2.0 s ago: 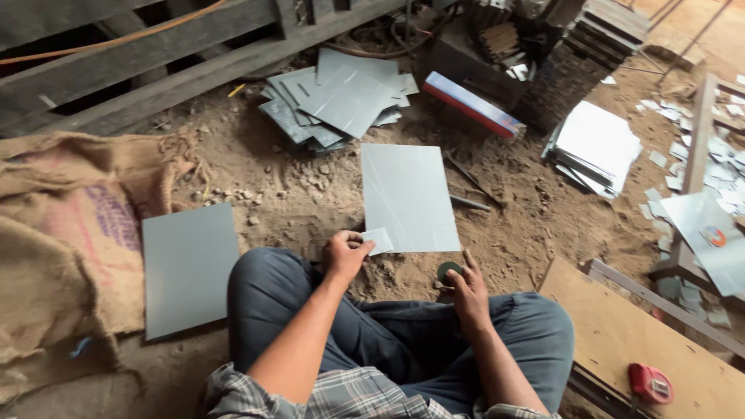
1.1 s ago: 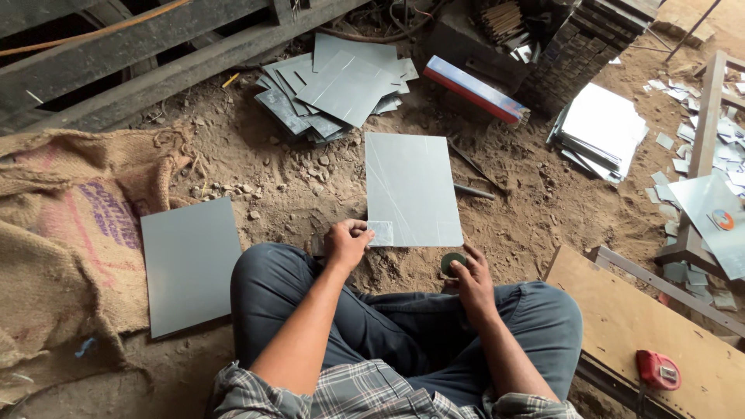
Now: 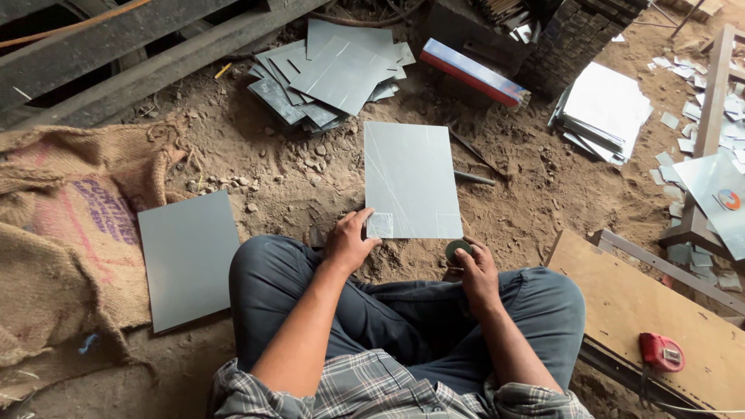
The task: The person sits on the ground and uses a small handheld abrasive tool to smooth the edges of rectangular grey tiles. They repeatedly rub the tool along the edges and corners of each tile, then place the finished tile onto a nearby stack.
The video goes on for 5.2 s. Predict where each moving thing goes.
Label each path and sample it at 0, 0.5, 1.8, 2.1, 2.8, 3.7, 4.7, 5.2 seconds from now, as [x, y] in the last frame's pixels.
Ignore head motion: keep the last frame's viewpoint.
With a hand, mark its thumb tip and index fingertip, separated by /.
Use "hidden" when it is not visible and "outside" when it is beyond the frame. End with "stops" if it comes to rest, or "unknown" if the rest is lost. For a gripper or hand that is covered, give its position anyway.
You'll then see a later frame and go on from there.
left hand: [381, 242]/[370, 207] [379, 242]/[369, 210] [379, 243]/[367, 221] [378, 241]/[367, 221] [379, 242]/[368, 207] [377, 243]/[368, 210] [377, 245]/[364, 217] [346, 240]/[350, 222]

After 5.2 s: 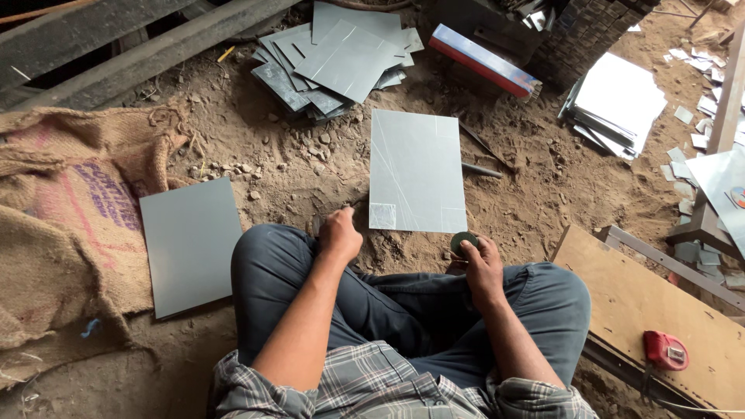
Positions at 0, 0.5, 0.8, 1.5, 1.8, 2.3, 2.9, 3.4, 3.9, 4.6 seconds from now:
dark round abrasive disc: [464, 244] [452, 238] [423, 226] [397, 206] [396, 235] [398, 203] [396, 223] [398, 218] [398, 219] [399, 213]
left hand: [349, 228]/[353, 209] [385, 200]/[375, 208] [384, 204]/[390, 211] [379, 212]/[389, 214] [379, 210]/[387, 212] [380, 212]/[389, 214] stops
right hand: [466, 243]/[466, 235] [453, 237]/[452, 237] [423, 225]/[428, 235] [392, 205]/[400, 217] [390, 228]/[394, 236] [392, 200]/[399, 208] [390, 218]/[396, 227] [390, 211]/[397, 220] [393, 216]/[400, 226] [391, 209]/[396, 219]

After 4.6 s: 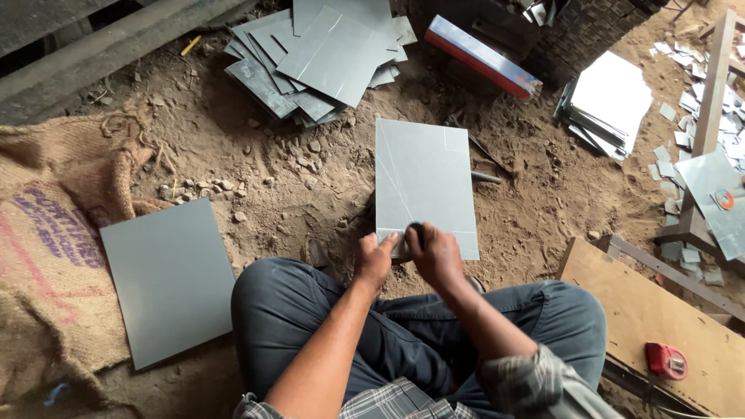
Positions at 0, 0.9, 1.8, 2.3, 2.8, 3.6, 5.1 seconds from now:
dark round abrasive disc: [416, 234] [409, 219] [408, 224] [402, 222] [376, 222] [373, 216] [419, 240]
right hand: [408, 231]/[412, 240] [403, 222]/[400, 219] [396, 227]/[395, 224] [395, 225]/[392, 222] [382, 226]/[381, 222] [380, 221]/[379, 218] [412, 231]/[417, 242]

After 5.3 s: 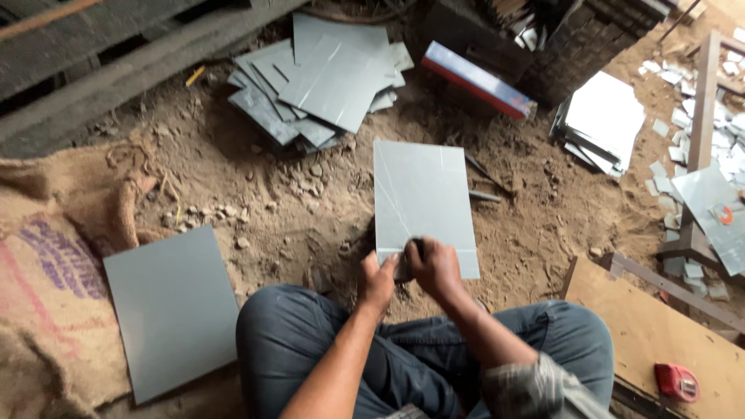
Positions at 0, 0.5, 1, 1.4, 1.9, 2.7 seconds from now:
dark round abrasive disc: [414, 249] [412, 258] [415, 315] [461, 313] [463, 316] [454, 315]
left hand: [393, 253]/[399, 251] [394, 249]/[398, 245] [392, 247]/[396, 242] [395, 250]/[401, 245] [363, 237]/[375, 240] [397, 266]/[377, 254]
right hand: [408, 245]/[413, 257] [407, 248]/[414, 257] [413, 308]/[424, 314] [457, 312]/[461, 318] [457, 314]/[459, 320] [451, 314]/[449, 310]

